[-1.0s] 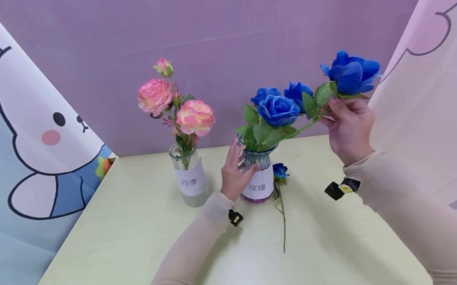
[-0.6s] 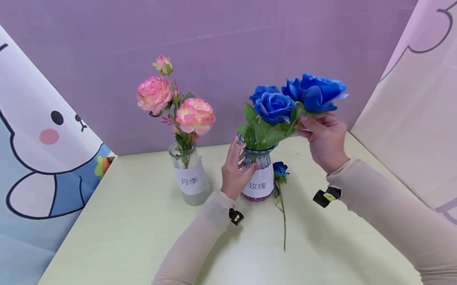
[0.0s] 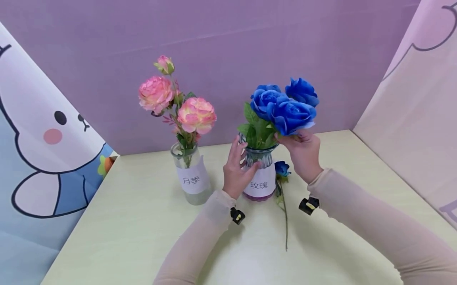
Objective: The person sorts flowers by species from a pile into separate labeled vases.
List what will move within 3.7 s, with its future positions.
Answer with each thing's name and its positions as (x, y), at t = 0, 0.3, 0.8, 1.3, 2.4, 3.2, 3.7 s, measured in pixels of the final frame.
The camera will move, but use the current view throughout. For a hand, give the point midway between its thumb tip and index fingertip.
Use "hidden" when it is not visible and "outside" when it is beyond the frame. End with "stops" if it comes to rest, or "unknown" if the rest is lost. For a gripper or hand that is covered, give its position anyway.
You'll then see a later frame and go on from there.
blue rose: (293, 117) (292, 117) (281, 130) stops
dark blue rose: (282, 170) (282, 170) (282, 170) (282, 170) (283, 169) (312, 169) (332, 185)
right hand: (277, 130) (276, 131) (270, 141) (288, 155) (282, 186) (296, 184) (305, 193)

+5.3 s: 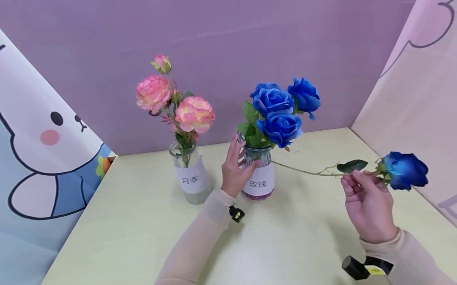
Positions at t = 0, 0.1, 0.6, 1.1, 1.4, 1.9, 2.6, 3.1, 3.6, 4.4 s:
dark blue rose: (403, 171) (409, 170) (420, 141) (405, 106) (379, 91) (321, 89) (286, 108) (299, 108) (309, 104) hidden
right hand: (360, 173) (363, 172) (368, 144) (349, 117) (328, 109) (291, 111) (271, 127) (279, 124) (289, 114) unknown

